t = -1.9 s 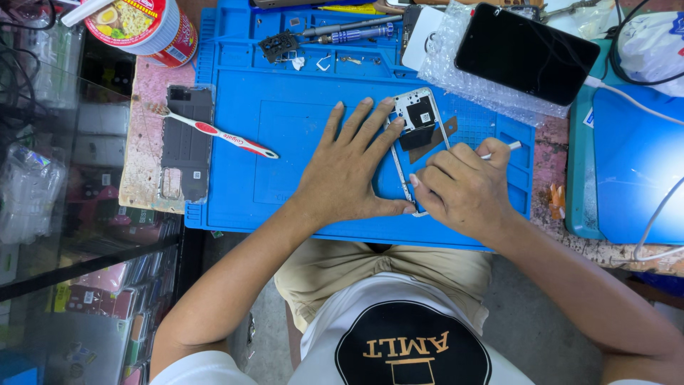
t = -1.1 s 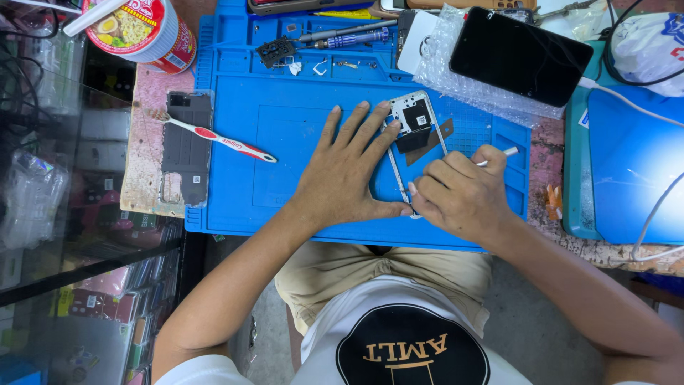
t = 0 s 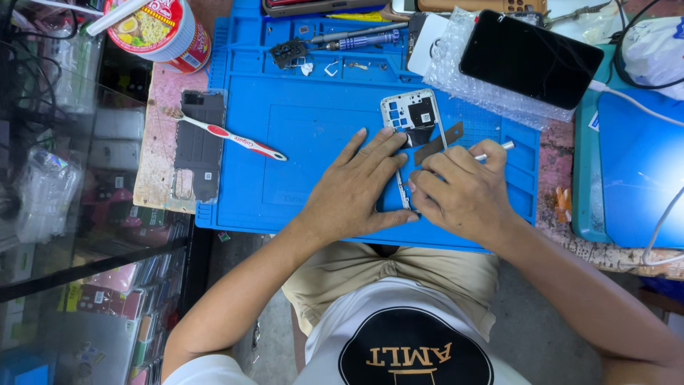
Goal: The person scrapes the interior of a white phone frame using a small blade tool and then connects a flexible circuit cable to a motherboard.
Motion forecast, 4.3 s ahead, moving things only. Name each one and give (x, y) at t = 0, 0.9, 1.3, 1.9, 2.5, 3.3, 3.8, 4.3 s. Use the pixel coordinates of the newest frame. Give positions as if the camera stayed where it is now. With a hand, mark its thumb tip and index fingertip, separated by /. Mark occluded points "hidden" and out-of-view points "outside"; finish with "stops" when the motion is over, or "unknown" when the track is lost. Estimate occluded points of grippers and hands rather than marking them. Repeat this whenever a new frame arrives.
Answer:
silver craft knife: (484, 156) (485, 159) (484, 160) (480, 162) (483, 162) (477, 157) (480, 158) (488, 170)
right hand: (415, 183)/(421, 185) (417, 178)/(422, 185) (418, 187)/(423, 191) (418, 195)/(423, 198) (414, 190)/(420, 193) (409, 185)/(416, 184) (411, 185)/(415, 183) (421, 198)/(425, 203)

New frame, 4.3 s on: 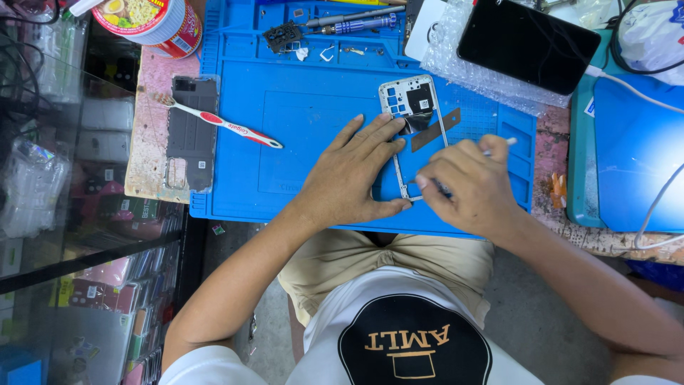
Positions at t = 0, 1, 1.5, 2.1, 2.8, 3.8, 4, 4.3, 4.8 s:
silver craft knife: (488, 152) (488, 156) (489, 163) (488, 165) (485, 168) (505, 152) (506, 160) stops
left hand: (405, 205)/(399, 142) (384, 185)/(380, 170) (398, 206)/(409, 153) (399, 208)/(411, 156) (394, 215)/(411, 156) (395, 215)/(413, 155) (398, 215)/(417, 162) (390, 219)/(400, 206) (388, 207)/(397, 191)
right hand: (420, 183)/(424, 187) (418, 177)/(428, 177) (418, 185)/(422, 186) (418, 187)/(426, 192) (418, 194)/(425, 198) (435, 183)/(443, 191) stops

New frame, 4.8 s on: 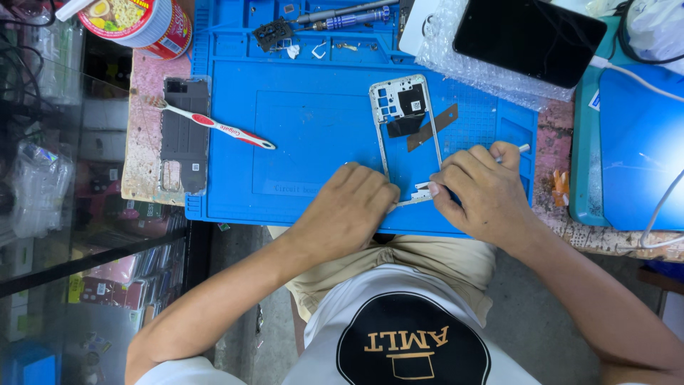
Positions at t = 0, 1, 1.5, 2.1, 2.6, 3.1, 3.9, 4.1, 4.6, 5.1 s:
white phone frame: (408, 139) (420, 157) stops
silver craft knife: (500, 159) (468, 65) (464, 67) (465, 71) (468, 71) (468, 75) stops
left hand: (382, 207)/(392, 191) (437, 223)/(404, 182) (438, 222)/(402, 187) (437, 220)/(402, 183) (439, 222)/(403, 184) (436, 221)/(401, 184) (436, 221)/(401, 179) stops
right hand: (434, 185)/(440, 188) (393, 101)/(399, 100) (391, 99)/(401, 102) (396, 107)/(404, 110) (397, 98)/(406, 105) (399, 102)/(405, 109) (397, 110)/(406, 114) (396, 105)/(405, 111) (399, 111)/(411, 116) (400, 113)/(412, 117)

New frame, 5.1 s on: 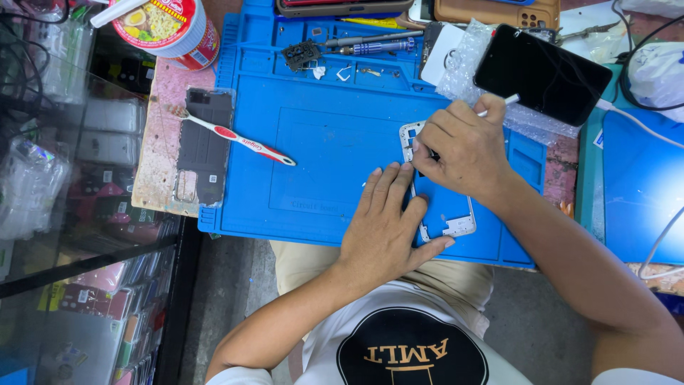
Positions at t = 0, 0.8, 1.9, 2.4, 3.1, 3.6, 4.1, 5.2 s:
silver craft knife: (484, 112) (484, 116) (516, 106) (565, 95) (569, 100) (565, 103) (527, 114) (525, 118)
left hand: (452, 245)/(421, 198) (451, 245)/(417, 201) (451, 243)/(419, 198) (442, 224)/(421, 160) (403, 153)/(415, 135) (399, 204)/(420, 178) (437, 243)/(423, 190) (437, 242)/(422, 189)
right hand: (419, 139)/(430, 143) (416, 144)/(426, 148) (417, 151)/(425, 151) (435, 129)/(445, 130) (435, 130)/(444, 132) (434, 127)/(443, 131) (418, 148)/(431, 151) (416, 157)/(428, 160)

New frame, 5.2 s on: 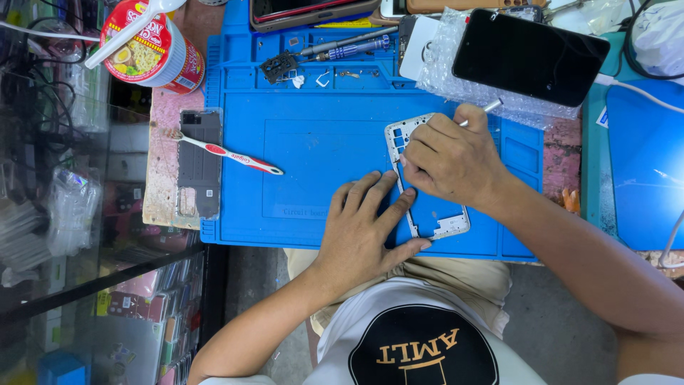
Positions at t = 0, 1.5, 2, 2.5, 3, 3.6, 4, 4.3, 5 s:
white phone frame: (427, 178) (412, 182) (415, 157) (420, 167) stops
silver craft knife: (467, 122) hidden (551, 145) stops
black smartphone with open back: (530, 58) (530, 58) (530, 58) (540, 44) (544, 49) (535, 66) (546, 73) (546, 74) (495, 67)
white charging cable: (669, 106) (669, 106) (669, 106) (669, 106) (669, 106) (669, 106) (669, 106) (669, 106) outside
left hand: (428, 246)/(409, 192) (414, 249)/(396, 202) (384, 186)/(381, 165) (485, 79)/(495, 9) (502, 57)/(495, 5) (514, 84)/(535, 46) (520, 75)/(536, 41) (519, 76)/(532, 44) (540, 93)/(521, 17)
right hand: (404, 159)/(416, 161) (415, 130)/(422, 123) (465, 103)/(474, 85) (537, 77)/outside (543, 86)/(588, 22) (566, 69)/(565, 57) (567, 51)/(562, 62) (568, 51)/(568, 69) (537, 101)/(566, 72)

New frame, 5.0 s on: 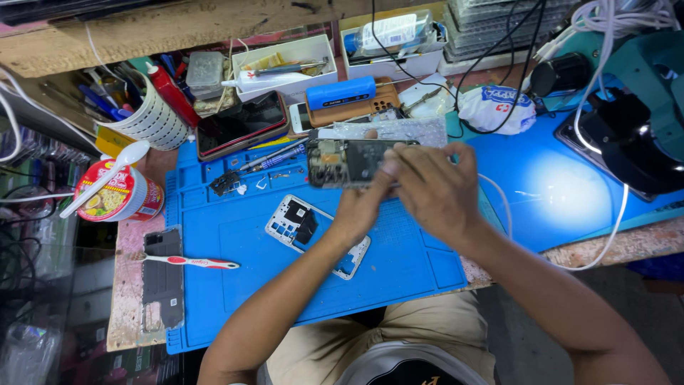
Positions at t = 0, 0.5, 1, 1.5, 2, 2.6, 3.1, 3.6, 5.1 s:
white phone frame: (317, 236) (317, 236) (317, 236) (317, 236) (317, 236) (317, 236) (317, 236) (317, 236) (357, 243)
black smartphone with open back: (366, 163) (346, 150) (342, 150) (343, 146) (340, 148) (336, 153) (381, 128) (398, 148) (397, 151)
white charging cable: (507, 209) (431, 182) (408, 185) (409, 183) (404, 184) (538, 193) stops
left hand: (396, 170)/(373, 132) (370, 157)/(369, 125) (373, 160)/(372, 152) (376, 158)/(377, 156) (370, 159)/(371, 156) (368, 158)/(368, 157) (389, 180)/(387, 170) (320, 136)/(325, 144) (357, 218)/(353, 203)
right hand: (389, 175)/(392, 155) (404, 188)/(409, 160) (400, 188)/(401, 172) (400, 186)/(402, 173) (396, 189)/(397, 176) (397, 186)/(399, 168) (416, 140)/(412, 123) (420, 140)/(419, 129) (396, 274)/(396, 217)

